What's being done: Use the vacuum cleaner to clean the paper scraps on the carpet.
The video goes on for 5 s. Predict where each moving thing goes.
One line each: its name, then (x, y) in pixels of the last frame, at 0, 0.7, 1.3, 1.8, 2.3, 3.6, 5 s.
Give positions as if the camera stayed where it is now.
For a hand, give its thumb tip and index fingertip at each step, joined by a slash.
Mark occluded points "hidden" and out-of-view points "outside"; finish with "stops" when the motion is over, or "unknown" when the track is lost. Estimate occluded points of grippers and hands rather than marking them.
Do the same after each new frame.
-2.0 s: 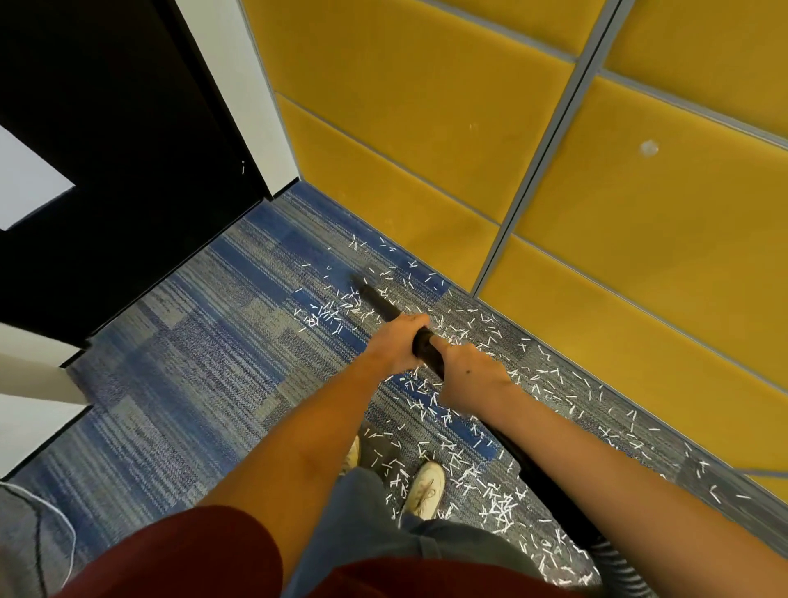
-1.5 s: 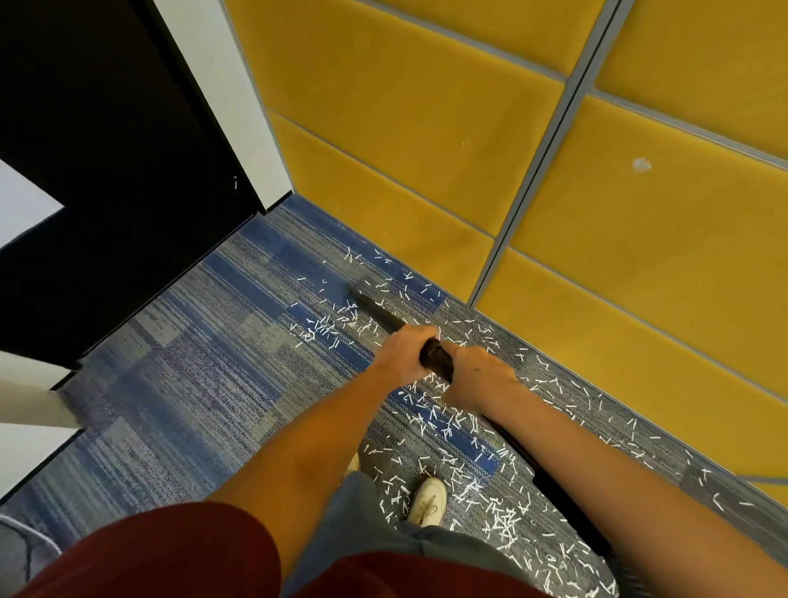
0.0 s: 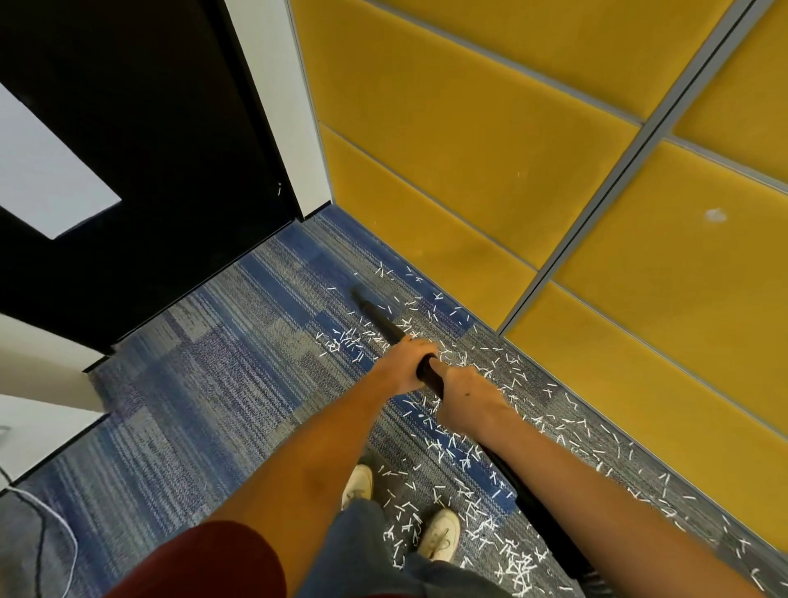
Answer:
black vacuum cleaner wand: (432, 375) (418, 369) (401, 353) (420, 337) (492, 332) (444, 331) (439, 331)
left hand: (424, 375)/(429, 369) (414, 366)/(418, 360) (393, 359)/(399, 347) (419, 338)/(425, 329) (486, 334)/(494, 325) (438, 341)/(452, 334) (433, 337)/(444, 333)
right hand: (445, 406)/(433, 370) (433, 398)/(420, 365) (404, 381)/(401, 347) (432, 360)/(428, 329) (507, 356)/(499, 308) (443, 357)/(451, 329) (446, 352)/(447, 327)

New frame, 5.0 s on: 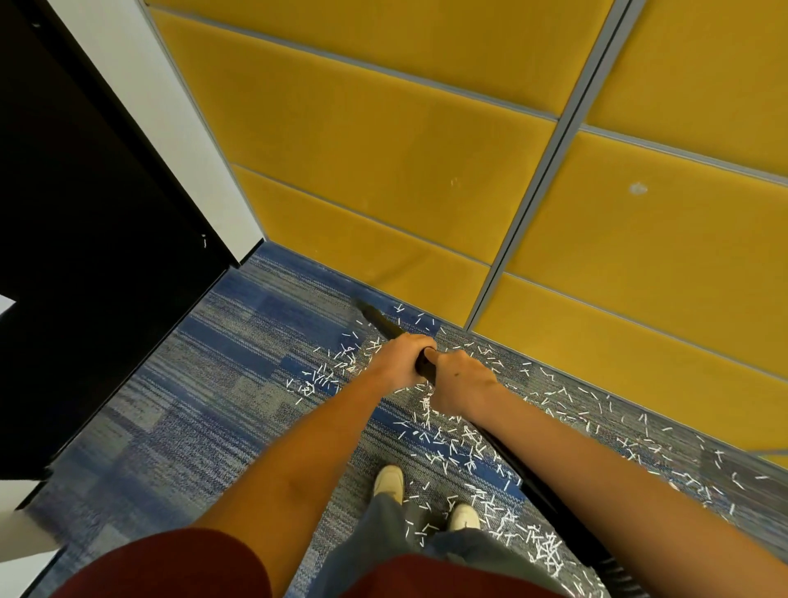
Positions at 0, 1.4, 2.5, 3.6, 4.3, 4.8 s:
black vacuum cleaner wand: (426, 367) (611, 479) (593, 500) (526, 466) (532, 453) (504, 440)
left hand: (419, 372)/(430, 366) (592, 473)/(600, 463) (571, 495)/(580, 484) (509, 460)/(518, 449) (517, 453)/(529, 440) (494, 440)/(501, 424)
right hand: (442, 392)/(434, 362) (650, 529)/(627, 472) (634, 552)/(609, 493) (558, 506)/(530, 451) (566, 492)/(540, 446) (528, 477)/(506, 427)

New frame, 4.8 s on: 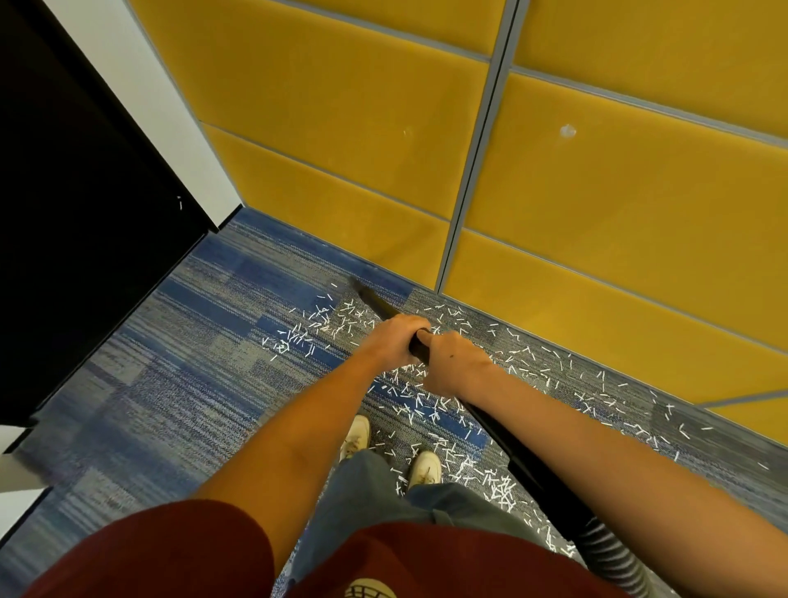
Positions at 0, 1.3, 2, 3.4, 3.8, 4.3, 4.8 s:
black vacuum cleaner wand: (420, 350) (327, 433) (338, 414) (366, 462) (362, 487) (366, 474) (343, 463)
left hand: (416, 355)/(424, 341) (332, 430)/(334, 420) (337, 414)/(342, 407) (366, 452)/(368, 435) (360, 475)/(361, 465) (361, 462)/(364, 449) (341, 454)/(345, 442)
right hand: (429, 372)/(418, 336) (338, 467)/(317, 422) (346, 450)/(339, 409) (381, 506)/(354, 452) (387, 527)/(352, 475) (389, 513)/(358, 466) (366, 496)/(336, 449)

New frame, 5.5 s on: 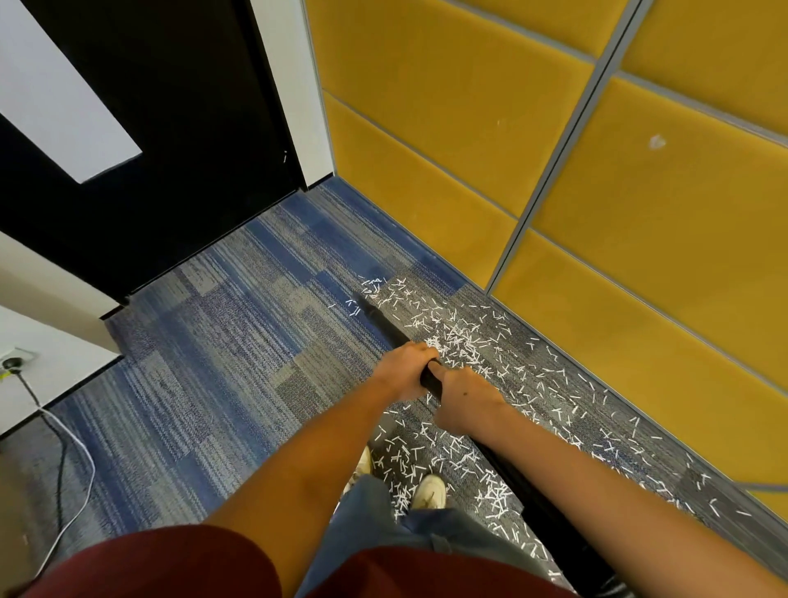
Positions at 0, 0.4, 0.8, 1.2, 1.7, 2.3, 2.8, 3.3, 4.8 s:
black vacuum cleaner wand: (431, 381) (428, 396) (423, 403) (462, 409) (452, 424) (484, 411) (447, 387) (450, 371) (417, 352)
left hand: (428, 377)/(432, 367) (423, 392)/(429, 377) (419, 400)/(423, 389) (457, 406)/(458, 395) (447, 419)/(451, 406) (473, 406)/(483, 392) (441, 387)/(449, 375) (443, 370)/(452, 358) (411, 349)/(421, 341)
right hand: (445, 409)/(428, 364) (442, 423)/(421, 372) (438, 430)/(419, 385) (473, 445)/(457, 392) (472, 458)/(453, 408) (499, 439)/(482, 393) (466, 412)/(449, 370) (461, 395)/(448, 346) (421, 377)/(418, 330)

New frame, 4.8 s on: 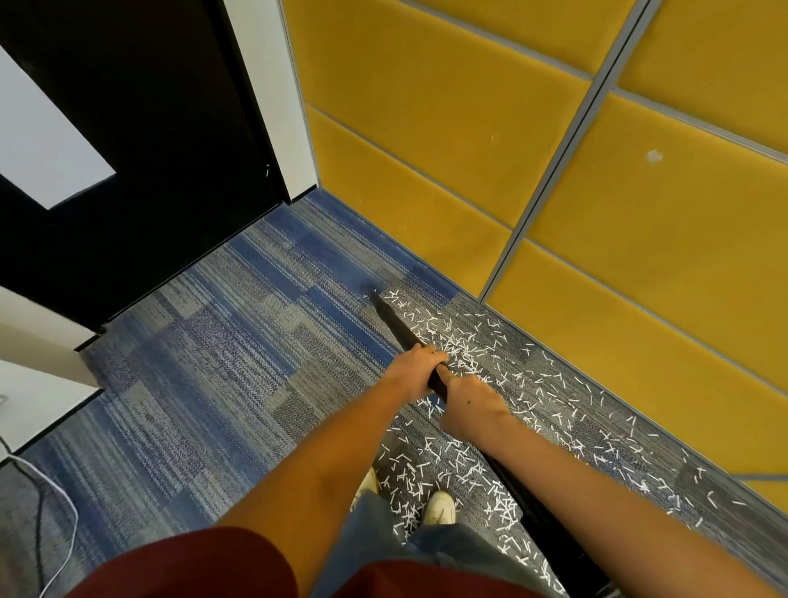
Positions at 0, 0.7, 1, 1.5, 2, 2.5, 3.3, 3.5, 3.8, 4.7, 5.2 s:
black vacuum cleaner wand: (438, 383) (454, 403) (488, 402) (501, 408) (553, 424) (569, 440) (569, 483) (558, 465) (561, 487) (675, 588) (611, 549)
left hand: (429, 379)/(439, 369) (447, 398)/(455, 388) (479, 399)/(489, 388) (493, 399)/(496, 395) (537, 417)/(547, 407) (556, 437)/(561, 430) (554, 479)/(553, 459) (545, 464)/(548, 450) (546, 480)/(563, 471) (648, 574)/(647, 554) (588, 531)/(593, 509)
right hand: (449, 413)/(439, 362) (475, 435)/(457, 379) (492, 434)/(491, 375) (518, 436)/(499, 388) (578, 452)/(551, 403) (599, 476)/(574, 425) (603, 526)/(574, 464) (581, 509)/(566, 446) (572, 530)/(574, 486) outside/(681, 579) outside/(621, 533)

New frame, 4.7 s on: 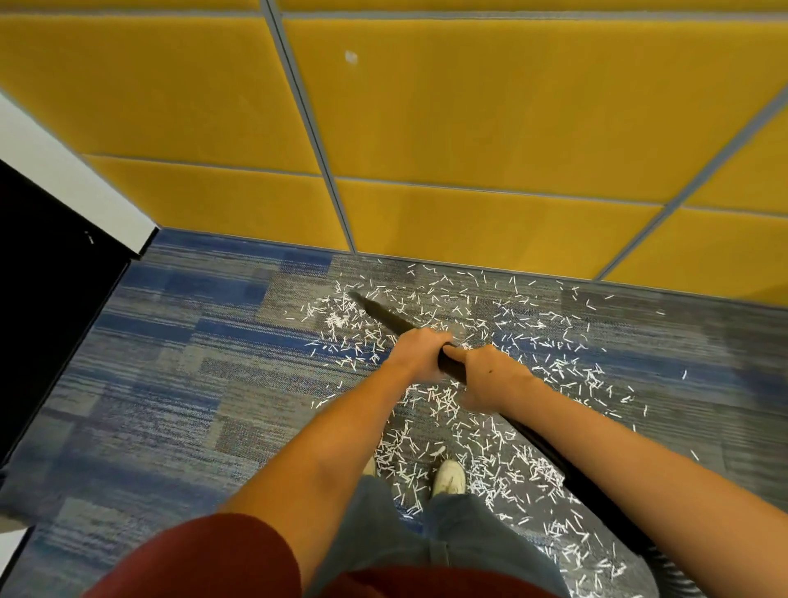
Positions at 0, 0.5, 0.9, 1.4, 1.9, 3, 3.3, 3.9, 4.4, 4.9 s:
black vacuum cleaner wand: (452, 365) (406, 366) (384, 356) (386, 370) (390, 388) (360, 360) (354, 349) (427, 362) (424, 381) (375, 503)
left hand: (445, 368)/(444, 356) (400, 366)/(403, 349) (379, 357)/(378, 343) (381, 372)/(381, 359) (383, 389)/(394, 371) (360, 360)/(366, 342) (355, 349)/(360, 334) (428, 357)/(438, 353) (405, 377)/(411, 347) (384, 457)/(380, 478)
right hand: (464, 389)/(443, 355) (424, 385)/(393, 350) (394, 375)/(372, 340) (398, 385)/(379, 349) (404, 413)/(386, 363) (376, 376)/(361, 353) (370, 366)/(354, 340) (445, 378)/(430, 352) (418, 407)/(411, 365) (359, 555)/(361, 525)

